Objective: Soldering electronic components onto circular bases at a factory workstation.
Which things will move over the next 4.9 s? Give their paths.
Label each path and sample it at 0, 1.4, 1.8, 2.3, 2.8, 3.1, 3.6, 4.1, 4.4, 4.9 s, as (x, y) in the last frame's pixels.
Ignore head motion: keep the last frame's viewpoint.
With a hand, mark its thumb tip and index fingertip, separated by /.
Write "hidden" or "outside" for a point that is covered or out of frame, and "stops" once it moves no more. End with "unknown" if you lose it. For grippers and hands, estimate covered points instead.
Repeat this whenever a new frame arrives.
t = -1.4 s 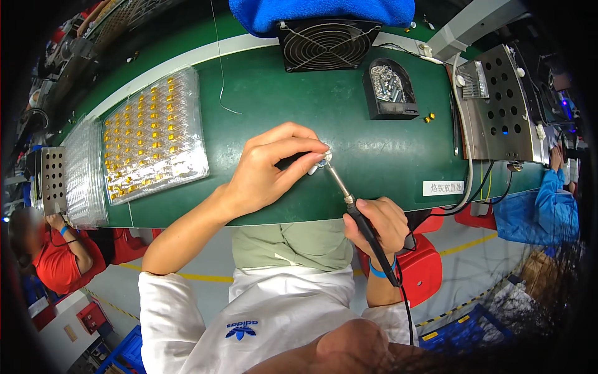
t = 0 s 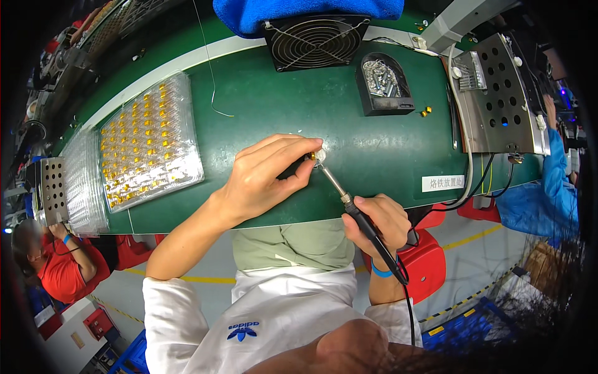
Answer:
black-handled soldering iron: (360, 219) (372, 185) (377, 173) (387, 173) hidden hidden hidden hidden (399, 176) (364, 203)
white earbud shell assembly: (318, 161) (175, 44) (126, 36) stops
white earbud shell assembly: hidden hidden hidden hidden hidden hidden hidden hidden (157, 56) (230, 122)
white earbud shell assembly: hidden hidden hidden hidden hidden hidden hidden hidden (174, 51) (239, 114)
white earbud shell assembly: hidden hidden hidden hidden hidden hidden hidden hidden (175, 49) (246, 115)
small yellow battery: (313, 156) (160, 37) (131, 29) stops
left hand: (308, 159)/(318, 141) (174, 48)/(174, 38) (154, 82)/(152, 69) (134, 67)/(135, 57) (155, 9)/outside outside outside (144, 7)/outside (166, 48)/(168, 48) (226, 125)/(227, 115)
right hand: (342, 214)/(358, 197) (356, 182)/(375, 157) (359, 169)/(365, 147) (369, 167)/(381, 142) (376, 142)/(387, 125) (361, 123)/(369, 105) (355, 123)/(362, 105) (344, 125)/(350, 105) (373, 177)/(382, 159) (346, 191)/(352, 173)

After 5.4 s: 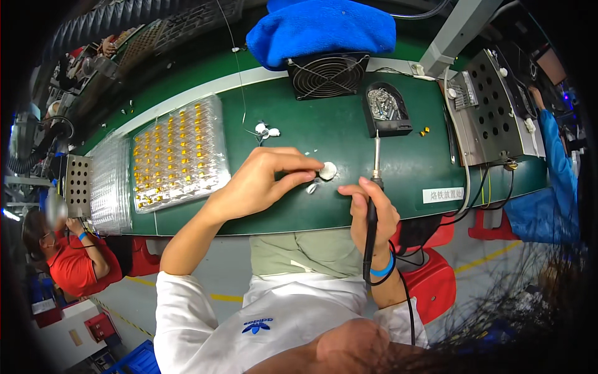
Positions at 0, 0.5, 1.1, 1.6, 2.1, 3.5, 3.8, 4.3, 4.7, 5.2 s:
black-handled soldering iron: (373, 206) (351, 198) (368, 193) (369, 195) (370, 206) (362, 224) stops
white earbud shell assembly: (314, 186) (314, 178) (316, 180) (316, 180) (316, 180) (322, 180) stops
small yellow battery: hidden hidden hidden (146, 171) hidden hidden hidden (320, 169) stops
left hand: (304, 175)/(319, 167) (314, 171)/(318, 156) (142, 161)/(140, 151) (146, 176)/(144, 166) (267, 156)/(274, 145) (320, 172)/(323, 163) (320, 172)/(323, 164) (317, 175)/(324, 148) stops
right hand: (356, 193)/(363, 177) (335, 192)/(334, 175) (353, 187)/(358, 168) (354, 188)/(358, 170) (352, 201)/(360, 177) (348, 219)/(362, 202) (352, 220)/(367, 202) (355, 221)/(367, 204) stops

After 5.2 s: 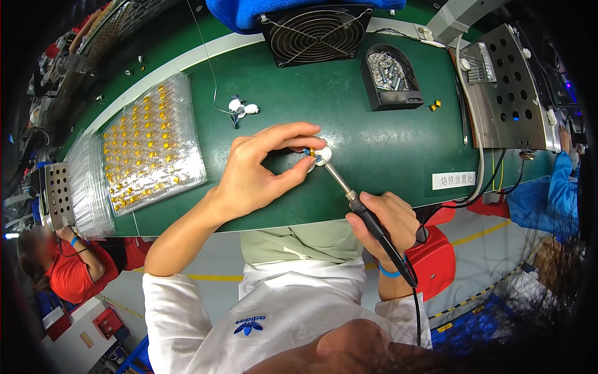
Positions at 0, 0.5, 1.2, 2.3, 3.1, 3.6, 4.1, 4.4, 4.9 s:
black-handled soldering iron: (366, 215) (370, 216) (366, 214) (380, 198) (377, 170) (373, 191) (349, 186) (355, 181) (367, 184)
white earbud shell assembly: (318, 160) (319, 160) (319, 159) (308, 161) (148, 17) stops
white earbud shell assembly: hidden hidden hidden hidden (167, 49) (231, 112) (309, 159) stops
small yellow battery: (311, 151) (313, 150) (316, 151) (302, 161) (144, 43) stops
left hand: (306, 161)/(314, 127) (306, 161)/(316, 129) (309, 159)/(314, 138) (305, 164)/(313, 147) (166, 52)/(168, 41) (224, 110)/(223, 103) (302, 168)/(305, 162) (199, 123)/(199, 109) (146, 60)/(150, 50)
right hand: (349, 212)/(364, 193) (350, 213)/(367, 193) (349, 210)/(364, 191) (362, 194)/(383, 170) (357, 165)/(374, 140) (353, 176)/(352, 169) (334, 177)/(331, 171) (337, 176)/(335, 167) (341, 176)/(346, 163)

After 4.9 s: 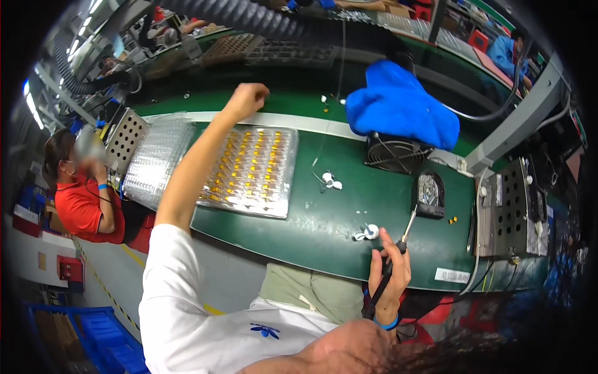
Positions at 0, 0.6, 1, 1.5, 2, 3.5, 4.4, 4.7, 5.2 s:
black-handled soldering iron: (392, 262) (396, 262) (400, 261) (395, 264) (394, 285) (389, 283) (386, 283) (387, 283) (424, 266)
small yellow battery: hidden hidden (205, 190) hidden hidden hidden (379, 222) (380, 222) (372, 221)
left hand: (261, 99)/(267, 92) (246, 172)/(251, 163) (203, 192)/(207, 183) (236, 181)/(243, 177) (365, 225)/(371, 221) (361, 228)/(368, 224) stops
right hand: (376, 252)/(384, 243) (381, 250)/(388, 242) (385, 250)/(391, 240) (382, 254)/(392, 241) (383, 281)/(400, 268) (375, 277)/(396, 268) (372, 277)/(391, 268) (373, 278)/(392, 268) (409, 254)/(428, 239)

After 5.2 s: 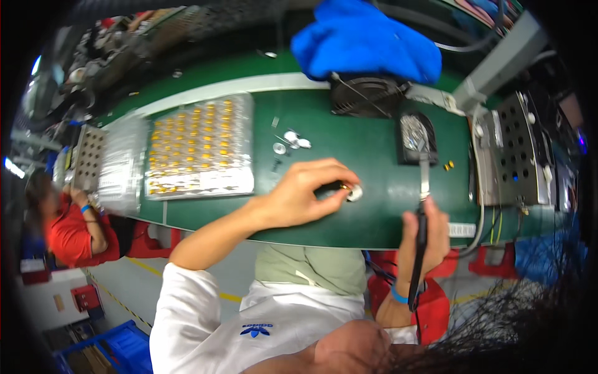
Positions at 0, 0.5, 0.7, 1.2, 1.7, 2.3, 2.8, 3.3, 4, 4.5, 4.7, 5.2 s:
black-handled soldering iron: (422, 224) (392, 222) (393, 219) (392, 223) (396, 224) (392, 227) (380, 218) (389, 222) (387, 252) (377, 251) stops
white earbud shell assembly: (349, 192) (263, 51) (263, 51) (263, 51) (263, 51) (263, 51) (263, 51) (263, 51) hidden hidden hidden hidden
white earbud shell assembly: (291, 137) (291, 137) (291, 137) (297, 137) (304, 137) (349, 196) (352, 198) (352, 195) (345, 196) stops
small yellow battery: (344, 186) (239, 61) (239, 61) (239, 61) (239, 61) (239, 61) (239, 61) (239, 61) hidden hidden hidden hidden
left hand: (341, 193)/(352, 181) (235, 71)/(235, 61) (251, 100)/(256, 94) (285, 143)/(302, 133) (299, 136)/(307, 125) (338, 190)/(350, 185) (301, 188)/(311, 175) (164, 176)/(163, 164) (341, 185)/(349, 178) stops
right hand: (403, 211)/(423, 193) (375, 211)/(392, 188) (377, 212)/(394, 192) (375, 215)/(391, 196) (383, 215)/(397, 194) (376, 215)/(388, 193) (364, 211)/(361, 195) (371, 216)/(380, 198) (370, 256)/(389, 225) (364, 241)/(378, 229) stops

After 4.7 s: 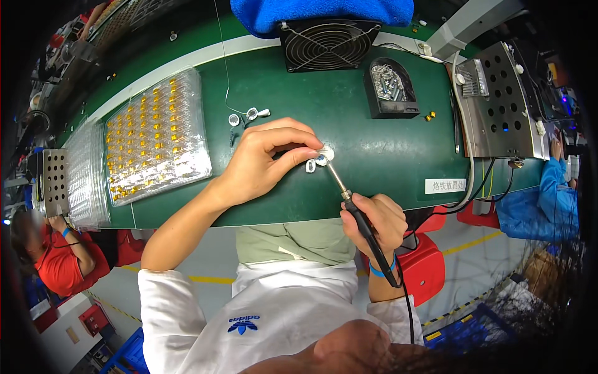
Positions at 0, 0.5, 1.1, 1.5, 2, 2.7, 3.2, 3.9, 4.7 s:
black-handled soldering iron: (358, 217) (357, 217) (362, 218) (358, 219) (356, 218) (362, 217) (379, 200) (367, 189) (362, 185)
white earbud shell assembly: (316, 163) (315, 163) (319, 161) (318, 161) (317, 160) (319, 159) (275, 140) (193, 34) (193, 34)
white earbud shell assembly: (257, 113) (257, 113) (257, 113) (257, 113) (257, 113) (257, 113) (258, 114) (260, 115) (317, 164)
small yellow battery: hidden hidden (314, 149) (313, 150) (314, 150) (316, 148) (262, 97) (190, 41) (190, 41)
left hand: (308, 154)/(318, 145) (308, 154)/(317, 146) (311, 158)/(321, 137) (307, 159)/(322, 130) (308, 158)/(323, 133) (309, 157)/(324, 132) (251, 135)/(256, 124) (246, 122)/(249, 114) (308, 149)/(311, 138)
right hand: (343, 208)/(356, 193) (342, 209)/(355, 193) (346, 211)/(361, 195) (342, 210)/(355, 196) (340, 210)/(355, 195) (345, 210)/(360, 194) (364, 197)/(381, 170) (344, 184)/(367, 162) (336, 176)/(340, 160)

